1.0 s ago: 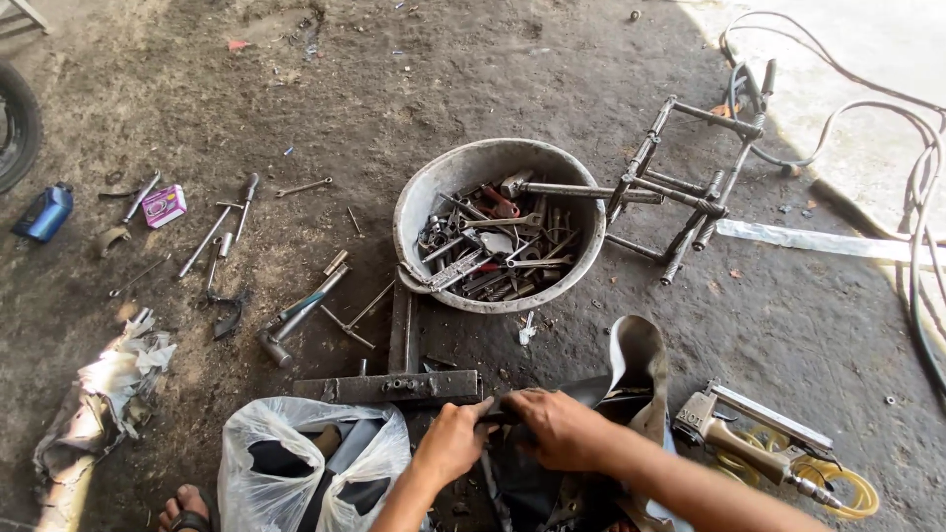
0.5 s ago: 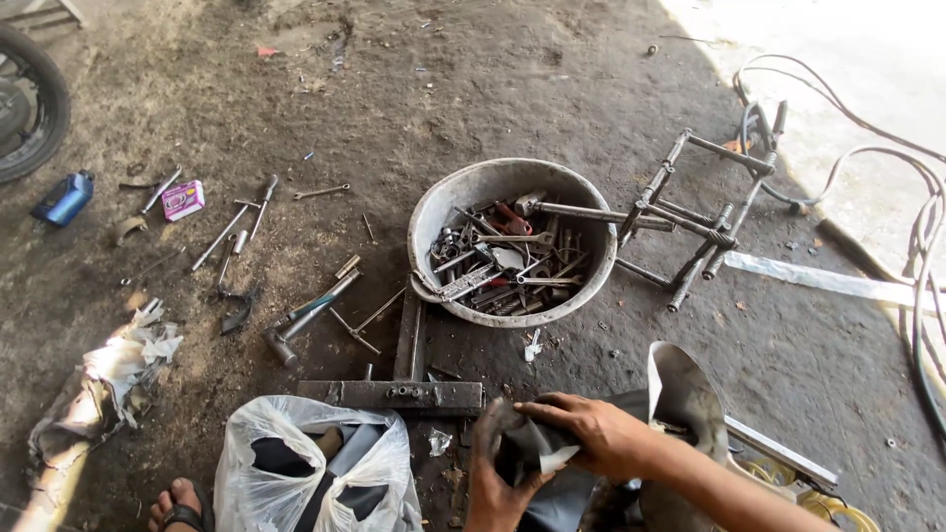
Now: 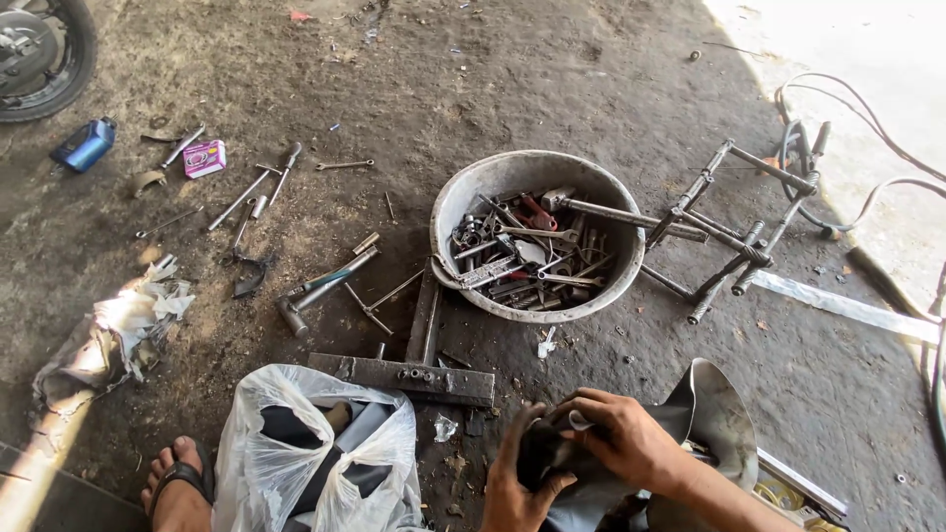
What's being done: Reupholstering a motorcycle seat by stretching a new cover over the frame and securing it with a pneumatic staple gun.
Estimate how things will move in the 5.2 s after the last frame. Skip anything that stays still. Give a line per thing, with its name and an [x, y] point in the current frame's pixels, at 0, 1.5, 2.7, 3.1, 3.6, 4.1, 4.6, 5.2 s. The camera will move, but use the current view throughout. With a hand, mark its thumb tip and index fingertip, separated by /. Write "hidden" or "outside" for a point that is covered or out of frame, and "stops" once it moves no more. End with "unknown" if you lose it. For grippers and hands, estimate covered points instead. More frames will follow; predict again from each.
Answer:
black vinyl motorcycle seat cover: [633, 465] [632, 459] [631, 470] [638, 456] [643, 448] [634, 454] [627, 453] [623, 447]
left hand: [577, 476]/[526, 410] [561, 470]/[538, 424] [556, 462]/[587, 424] [552, 456]/[557, 405] [549, 460]/[565, 410] [554, 454]/[560, 427] [547, 452]/[546, 436] [561, 451]/[535, 405]
right hand: [570, 438]/[560, 420] [569, 483]/[560, 464] [610, 469]/[598, 402] [575, 466]/[560, 416] [573, 450]/[564, 435] [577, 460]/[574, 456] [560, 466]/[557, 453] [549, 447]/[527, 402]

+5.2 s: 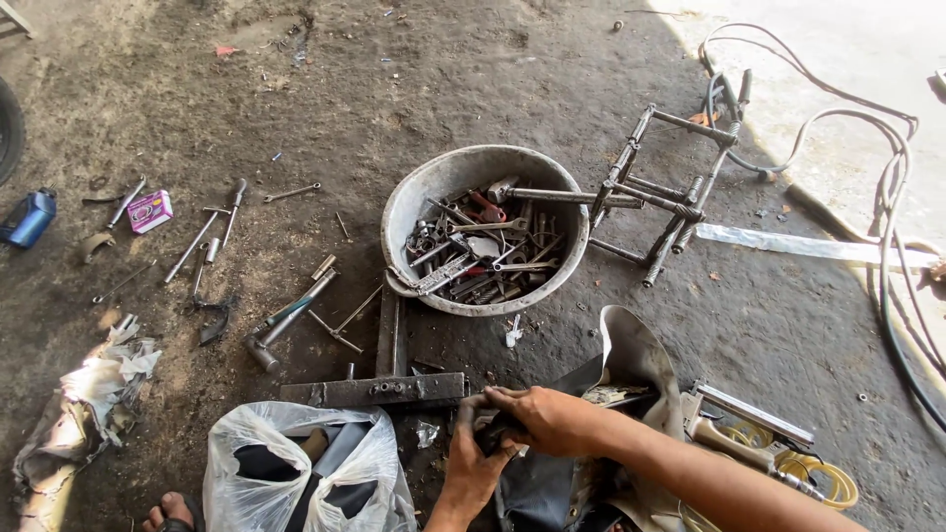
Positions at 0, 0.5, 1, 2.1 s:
black vinyl motorcycle seat cover: [584, 429] [592, 429] [568, 431] [561, 439]
left hand: [524, 444]/[496, 402] [517, 460]/[509, 418] [476, 482]/[492, 417] [446, 488]/[441, 437]
right hand: [513, 442]/[487, 400] [511, 447]/[496, 421] [577, 375]/[592, 310] [569, 376]/[554, 366]

